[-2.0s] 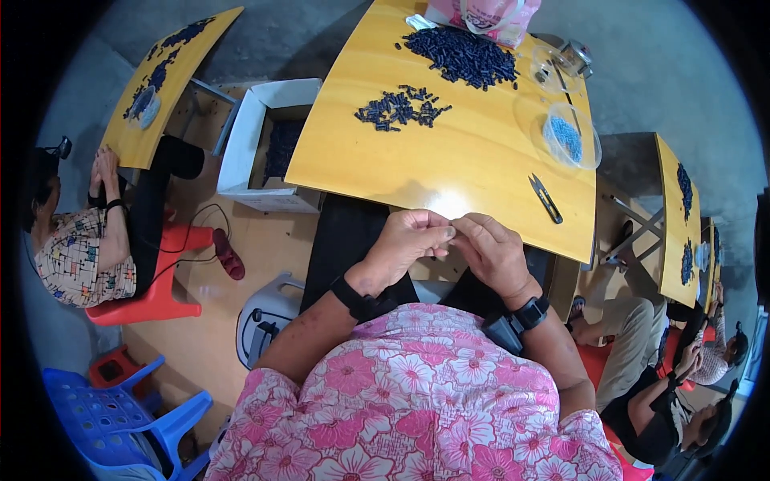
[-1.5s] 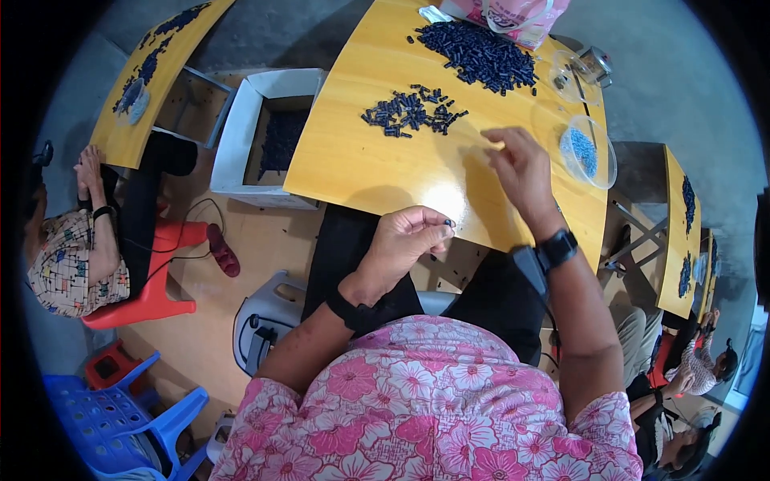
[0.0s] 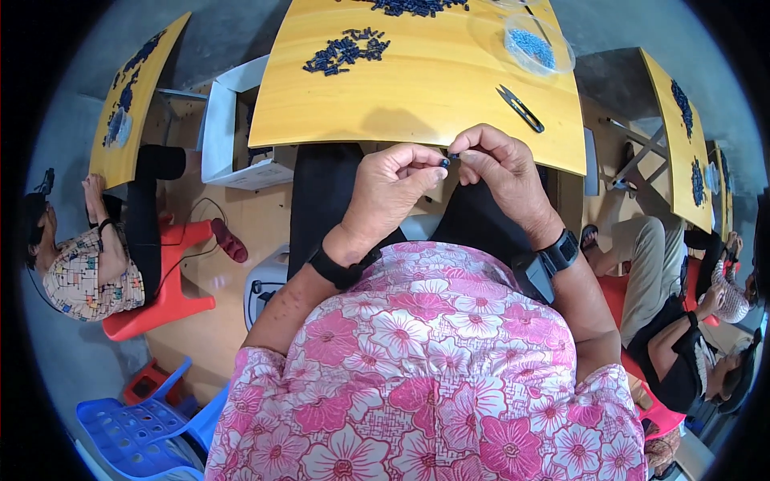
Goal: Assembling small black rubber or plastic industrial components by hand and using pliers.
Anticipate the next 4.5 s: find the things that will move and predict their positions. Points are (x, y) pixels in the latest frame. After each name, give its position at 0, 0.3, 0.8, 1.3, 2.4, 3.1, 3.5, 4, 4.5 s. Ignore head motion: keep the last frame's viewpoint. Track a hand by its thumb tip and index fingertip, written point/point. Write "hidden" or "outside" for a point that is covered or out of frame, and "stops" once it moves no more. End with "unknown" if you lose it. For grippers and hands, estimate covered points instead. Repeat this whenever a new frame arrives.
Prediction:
small black cylindrical cap: (452, 155) (456, 164) (454, 166) (451, 168) (444, 155) (442, 159) (440, 162) (440, 169) (436, 170)
left hand: (440, 174)/(442, 163) (445, 180)/(448, 169) (443, 177)/(444, 169) (439, 177)/(442, 171) (436, 165)/(442, 163) (435, 166)/(441, 169) (456, 190)/(447, 150) (459, 197)/(452, 153) (455, 199)/(444, 152)
right hand: (464, 157)/(454, 153) (465, 161)/(455, 159) (462, 162)/(452, 160) (462, 168)/(454, 160) (455, 169)/(443, 149) (439, 180)/(438, 153) (441, 184)/(437, 153) (442, 190)/(436, 158) (438, 192)/(432, 162)

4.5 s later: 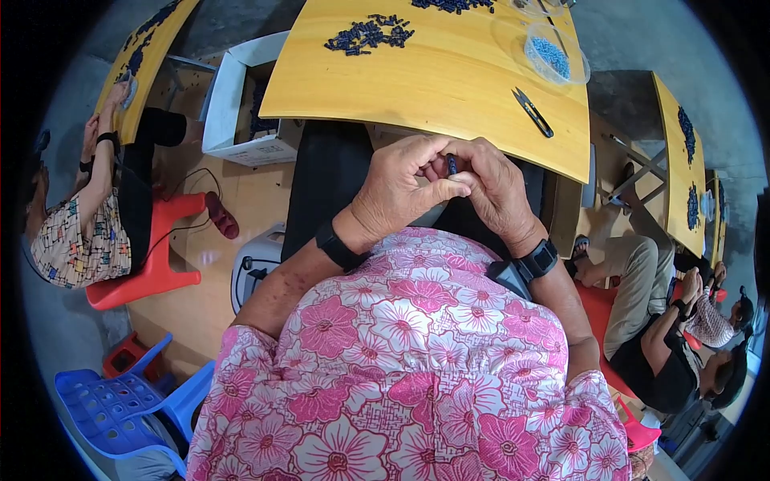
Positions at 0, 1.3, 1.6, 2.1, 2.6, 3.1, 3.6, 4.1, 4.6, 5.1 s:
small black component with blue insert: (451, 164) (502, 158) (545, 171) hidden hidden hidden hidden hidden hidden hidden
small black cylindrical cap: (450, 159) (502, 154) (547, 167) hidden hidden hidden hidden hidden hidden hidden
left hand: (466, 189)/(460, 142) (440, 176)/(442, 121) (437, 174)/(450, 138) (421, 140)/(432, 121) (381, 97)/(389, 81) stops
right hand: (449, 180)/(447, 151) (500, 170)/(501, 145) (540, 183)/(544, 161) (588, 205)/(596, 197) (586, 133)/(585, 123) (450, 32)/(447, 19) (449, 24)/(441, 6) (474, 29)/(467, 16) (452, 20)/(444, 8) (419, 15)/(408, 7)

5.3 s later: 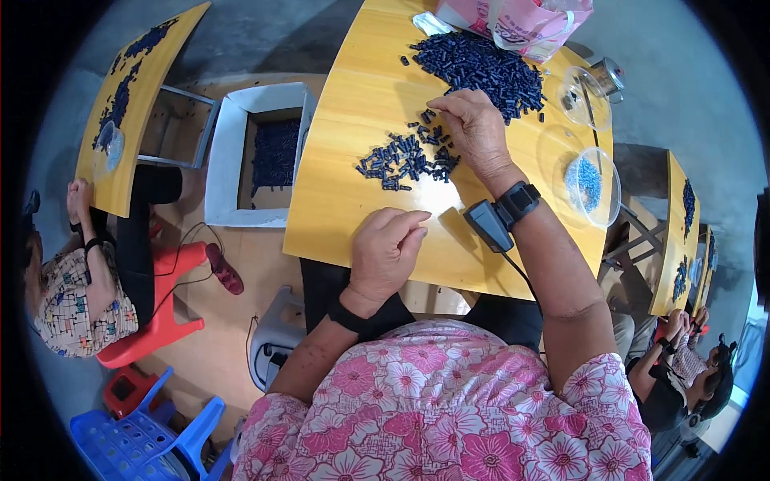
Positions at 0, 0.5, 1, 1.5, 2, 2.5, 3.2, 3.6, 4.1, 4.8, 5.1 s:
small black cylindrical part: hidden hidden hidden hidden hidden (483, 122) (499, 166) stops
small black cylindrical part: hidden hidden hidden hidden hidden hidden (495, 131) (496, 127) (489, 128) (484, 159) (481, 172)
right hand: (447, 112)/(435, 104) (428, 117)/(427, 114) (444, 117)/(439, 110) (509, 181)/(508, 173) (491, 136)/(486, 121) (480, 129)/(480, 117) (497, 162)/(496, 159) (499, 132)/(496, 111) (495, 133)/(493, 119) (471, 154)/(466, 141) (502, 126)/(499, 113)

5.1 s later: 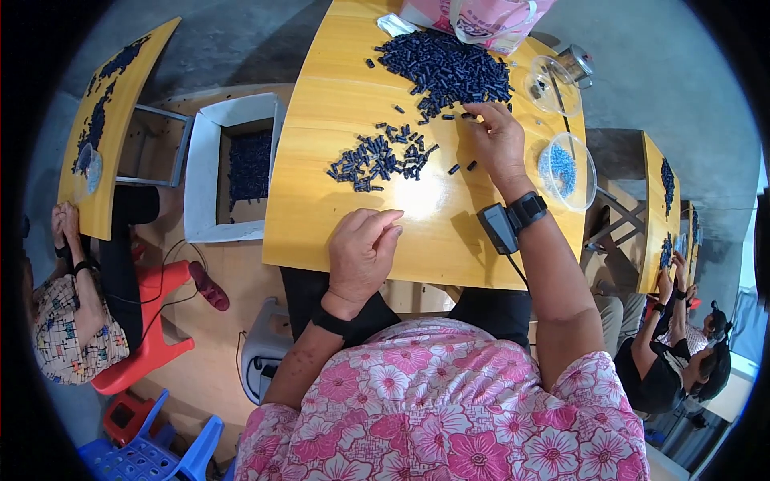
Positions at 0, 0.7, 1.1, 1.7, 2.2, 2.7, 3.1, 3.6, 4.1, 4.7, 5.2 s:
small black cylindrical part: hidden hidden hidden (433, 149) (436, 149) (456, 172) (459, 203) stops
small black cylindrical part: hidden hidden hidden hidden hidden hidden hidden hidden (474, 127) (472, 184) hidden
small black cylindrical part: hidden hidden hidden hidden hidden hidden hidden hidden (467, 113) (467, 140) (461, 188)
right hand: (472, 121)/(467, 108) (446, 144)/(443, 138) (433, 143)/(436, 136) (440, 148)/(443, 143) (434, 153)/(432, 141) (455, 173)/(451, 164) (457, 201)/(456, 191) (480, 133)/(478, 123) (478, 132)/(479, 118) (470, 146)/(469, 138) (466, 189)/(461, 180)

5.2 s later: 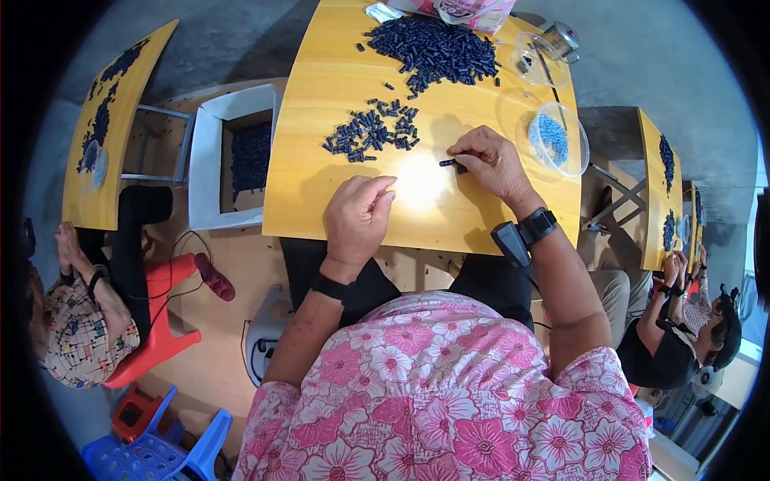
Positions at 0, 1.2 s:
right hand: (458, 160)/(452, 152) (435, 90)/(434, 73)

